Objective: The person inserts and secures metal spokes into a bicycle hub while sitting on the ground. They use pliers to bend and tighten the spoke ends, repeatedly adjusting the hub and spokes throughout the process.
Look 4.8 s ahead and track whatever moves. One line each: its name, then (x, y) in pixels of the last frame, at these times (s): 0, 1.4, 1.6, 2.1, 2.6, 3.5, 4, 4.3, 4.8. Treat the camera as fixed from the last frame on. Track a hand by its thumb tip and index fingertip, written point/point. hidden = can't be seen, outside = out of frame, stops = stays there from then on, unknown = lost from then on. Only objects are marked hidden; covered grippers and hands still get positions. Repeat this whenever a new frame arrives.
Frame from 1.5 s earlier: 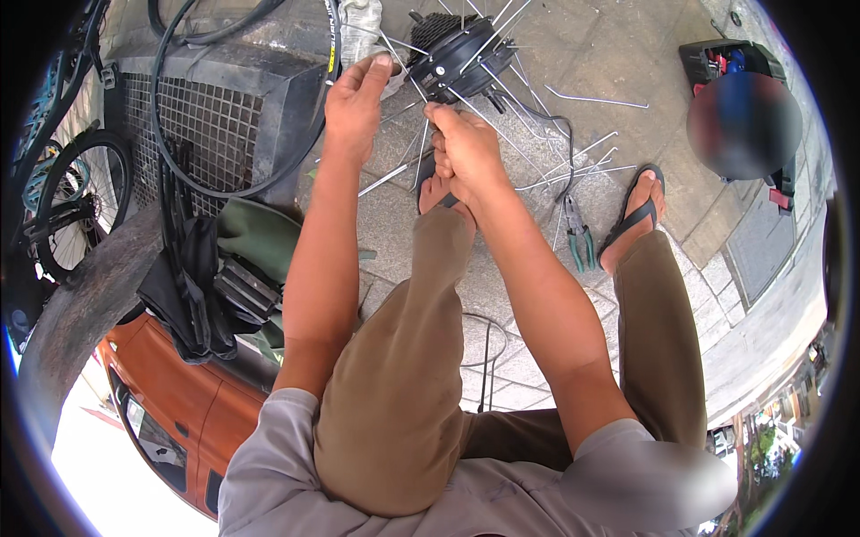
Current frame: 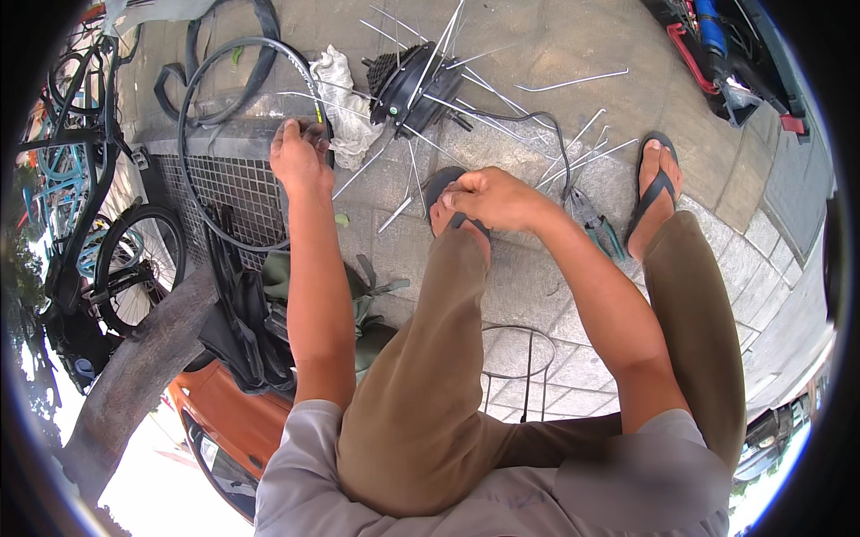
black bicycle hub motor with spokes: (414, 89) (414, 89) (414, 89) (422, 74) (416, 89) outside outside (454, 33) (435, 68)
bent metal spoke: (298, 124) (308, 134) (308, 163) stops
left hand: (293, 122)/(299, 120) (339, 119)/(345, 121) (335, 133)/(347, 144) (449, 96)/(376, 54) (436, 128)/(358, 105) outside/(434, 5) outside (393, 36)/(426, 26) (376, 80)/(407, 66)
right hand: (447, 200)/(453, 210) (483, 89)/(491, 110) (486, 84)/(493, 104) (439, 41)/(444, 55) (432, 58)/(447, 74) outside (491, 1)/outside (438, 90)/(466, 42) (415, 120)/(428, 84)

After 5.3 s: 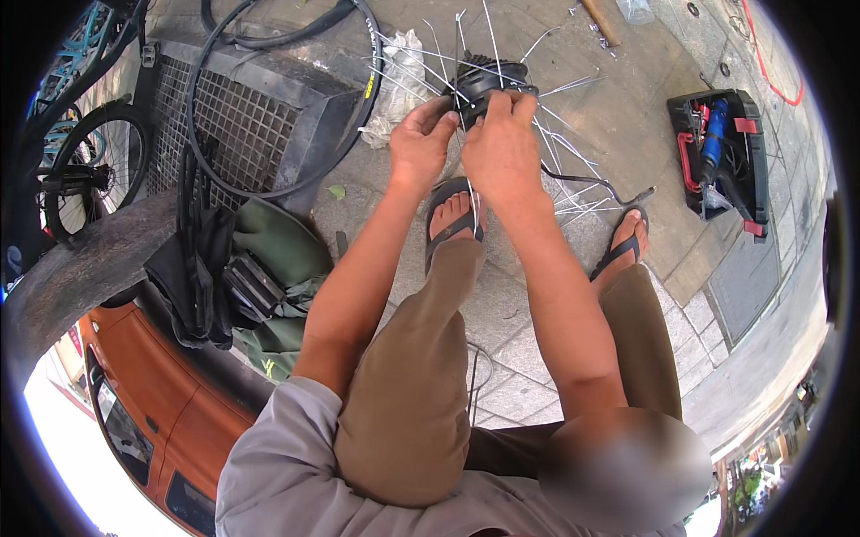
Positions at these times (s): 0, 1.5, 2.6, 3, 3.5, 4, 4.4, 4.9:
black bicycle hub motor with spokes: (490, 89) (519, 95) (512, 90) (516, 95) (516, 94) (520, 95) stops
metal spoke: hidden (573, 221) (573, 221) (567, 234) (588, 239) (553, 147) (555, 153) (534, 155)
left hand: (453, 115)/(447, 102) (491, 116)/(497, 97) (485, 114)/(480, 95) (486, 119)/(465, 95) (492, 106)/(479, 80) (517, 122)/(500, 81) (528, 124)/(510, 84) (525, 120)/(509, 82)
right hand: (476, 126)/(498, 102) (539, 271)/(544, 268) (588, 221)/(587, 206) (606, 237)/(605, 229) (598, 252)/(596, 252) (568, 175)/(559, 158) (571, 174)/(561, 161) (553, 176)/(543, 158)

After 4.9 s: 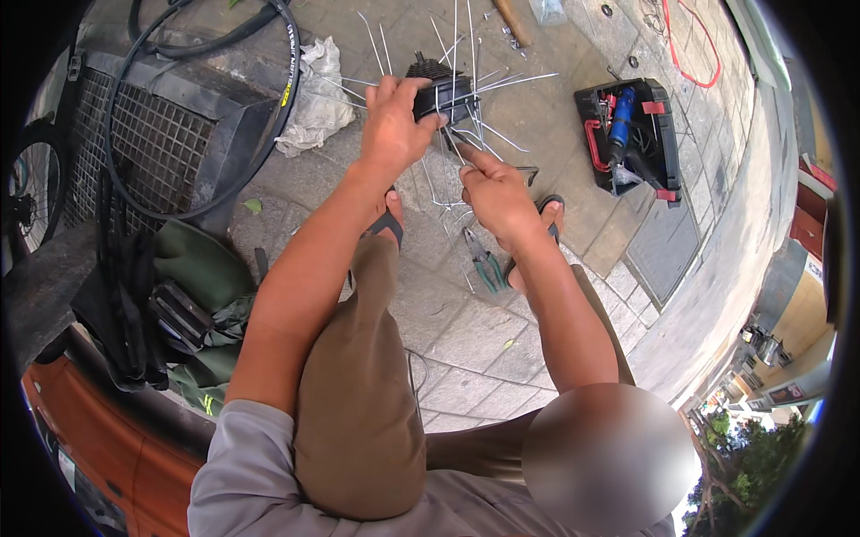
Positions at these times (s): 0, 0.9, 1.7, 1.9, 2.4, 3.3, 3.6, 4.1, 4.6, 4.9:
metal spoke: (454, 148) (468, 134) (479, 169) (466, 148) (459, 135) (458, 133) (463, 132) (459, 134) stops
left hand: (440, 119)/(426, 83) (442, 119)/(429, 83) (443, 115)/(441, 101) (403, 93)/(392, 101) (430, 115)/(416, 80) (430, 123)/(425, 83) (432, 118)/(427, 77) (432, 127)/(428, 85) stops
right hand: (470, 168)/(459, 153) (485, 158)/(482, 145) (501, 218)/(493, 206) (489, 189)/(484, 176) (474, 168)/(466, 157) (473, 162)/(459, 151) (475, 156)/(464, 145) (468, 163)/(457, 155) (474, 157)/(464, 152) (469, 159)/(464, 157)

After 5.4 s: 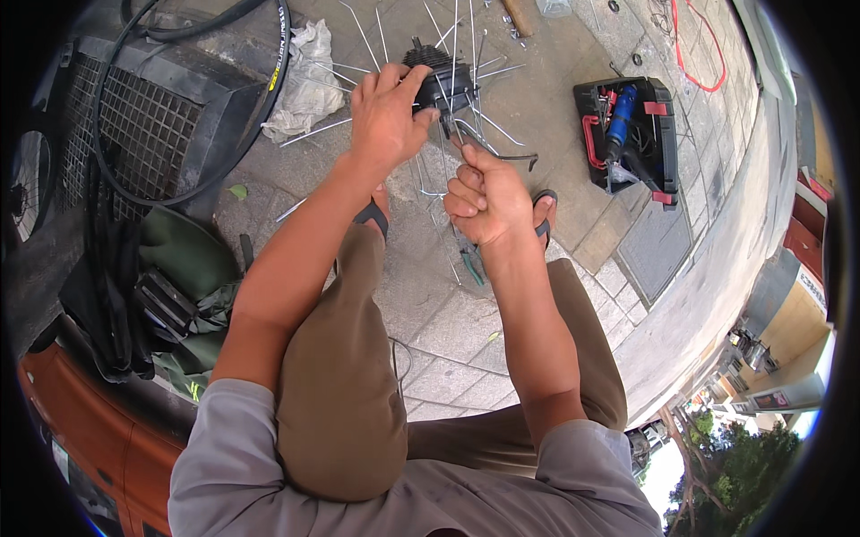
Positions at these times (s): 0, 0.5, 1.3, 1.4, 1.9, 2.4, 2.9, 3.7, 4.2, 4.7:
metal spoke: (454, 124) (452, 122) (456, 132) (454, 123) (468, 125) (450, 129) (448, 128) (465, 123) (456, 133) (474, 128)
right hand: (467, 147)/(462, 143) (468, 143)/(457, 137) (463, 151)/(454, 148) (460, 146)/(452, 143) (477, 144)/(466, 138) (455, 150)/(446, 145) (460, 148)/(449, 143) (478, 145)/(469, 142) (473, 152)/(463, 149) (497, 153)/(496, 138)

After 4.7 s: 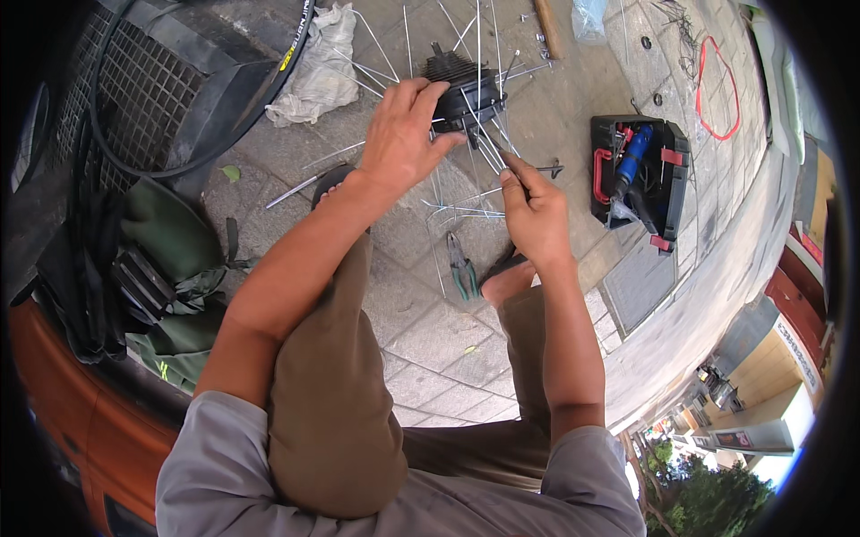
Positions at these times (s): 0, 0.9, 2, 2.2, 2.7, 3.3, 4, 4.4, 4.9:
left hand: (454, 134)/(445, 83) (451, 136)/(450, 85) (454, 142)/(455, 88) (453, 143)/(454, 89) (452, 143)/(456, 88) (454, 138)/(456, 84) (454, 140)/(456, 87) (449, 136)/(446, 85) (435, 133)/(434, 82)
right hand: (508, 176)/(508, 159) (513, 174)/(508, 159) (509, 182)/(495, 174) (520, 174)/(503, 172) (505, 184)/(503, 177) (493, 181)/(491, 173) (508, 176)/(503, 171) (498, 180)/(488, 157) (488, 162)/(470, 153)

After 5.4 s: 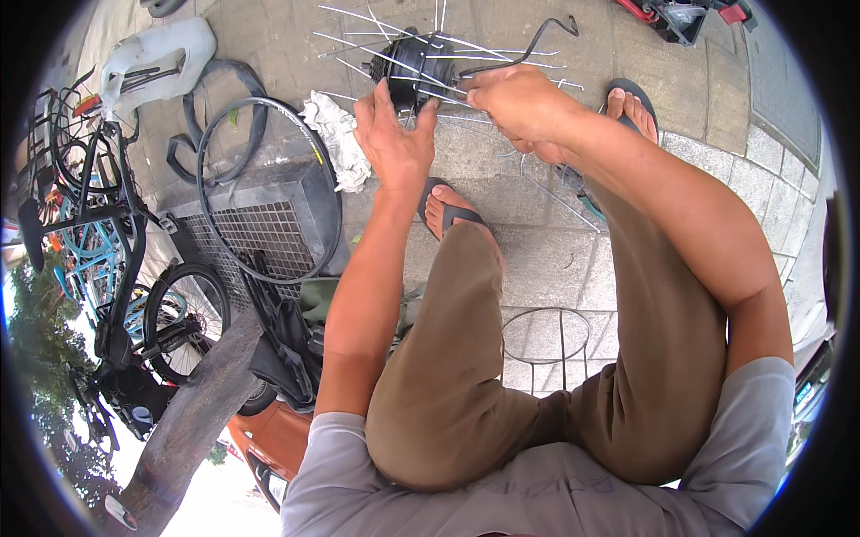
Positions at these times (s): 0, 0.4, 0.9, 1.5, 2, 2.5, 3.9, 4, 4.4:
metal spoke: (450, 90) (432, 89) (437, 97) (450, 96) (440, 94) (437, 96) (437, 107) stops
left hand: (432, 110)/(386, 82) (430, 110)/(382, 81) (434, 112)/(385, 85) (436, 108)/(387, 81) (436, 109)/(388, 83) (434, 110)/(388, 85) (335, 78)/(341, 87) (322, 86)/(329, 95) (294, 107)/(303, 114)
right hand: (464, 100)/(454, 98) (456, 109)/(455, 121) (467, 105)/(463, 102) (475, 99)/(470, 113) (467, 97)/(466, 111) (469, 102)/(461, 104) (466, 116)/(462, 125) (467, 115)/(463, 124) (475, 112)/(472, 122)

